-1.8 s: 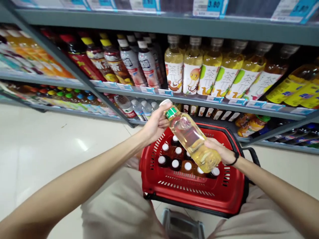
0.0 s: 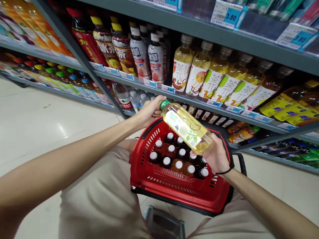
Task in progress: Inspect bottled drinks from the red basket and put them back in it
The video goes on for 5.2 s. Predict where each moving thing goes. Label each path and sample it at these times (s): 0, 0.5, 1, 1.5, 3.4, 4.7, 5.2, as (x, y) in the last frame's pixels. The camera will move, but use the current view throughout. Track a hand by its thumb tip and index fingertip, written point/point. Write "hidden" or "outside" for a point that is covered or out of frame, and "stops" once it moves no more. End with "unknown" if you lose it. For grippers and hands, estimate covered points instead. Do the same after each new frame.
yellow tea bottle with green neck band: (186, 126) (188, 125) (184, 126) (188, 124) (187, 149) (192, 136) (191, 142)
right hand: (209, 134)/(194, 132) (201, 149)/(217, 125) (202, 147)/(203, 138) (204, 142)/(216, 123) (198, 153)/(191, 137) unknown

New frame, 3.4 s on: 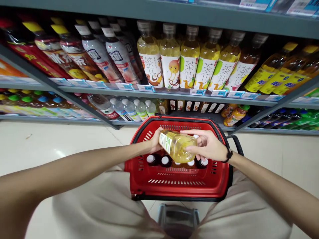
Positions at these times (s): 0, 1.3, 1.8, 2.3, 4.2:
yellow tea bottle with green neck band: (178, 145) (184, 130) (185, 136) (185, 132) (185, 133)
left hand: (167, 128)/(170, 134) (165, 127)/(162, 131) (168, 131)/(168, 136) (168, 130)/(169, 135) unknown

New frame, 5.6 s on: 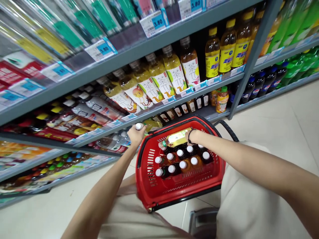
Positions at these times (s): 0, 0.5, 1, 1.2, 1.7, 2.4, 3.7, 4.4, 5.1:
yellow tea bottle with green neck band: (151, 125) (130, 126) (157, 157) (164, 157) (166, 159) (157, 144) (152, 137) (148, 150) (166, 151)
left hand: (146, 125)/(142, 127) (120, 118)/(115, 114) (140, 128)/(148, 128) (132, 135)/(144, 130) (136, 144)/(143, 136) (129, 126)/(133, 128) (122, 130)/(125, 129) (116, 136)/(130, 120) (114, 136)/(128, 118)

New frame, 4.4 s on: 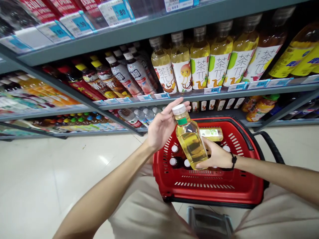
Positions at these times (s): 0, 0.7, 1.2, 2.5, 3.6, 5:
yellow tea bottle with green neck band: (191, 140) (204, 146) (213, 150) (207, 152) (194, 139) (199, 122)
left hand: (172, 113)/(186, 99) (172, 113)/(182, 96) (188, 121)/(186, 98) (187, 116)/(186, 108) (175, 107)/(176, 108) (173, 110)/(170, 124)
right hand: (197, 169)/(192, 143) (208, 130)/(189, 146) (215, 129)/(201, 162) (211, 133)/(188, 161) (200, 148)/(196, 144) (218, 116)/(208, 121)

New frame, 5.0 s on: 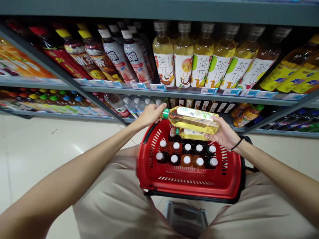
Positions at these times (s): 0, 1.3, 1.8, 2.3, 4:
yellow tea bottle with green neck band: (192, 119) (199, 146) (198, 144) stops
left hand: (167, 104)/(162, 117) (190, 145)/(180, 149) (189, 143)/(178, 146) (189, 144)/(178, 146) (169, 131)/(161, 133)
right hand: (211, 116)/(200, 120) (213, 156)/(214, 144) unknown

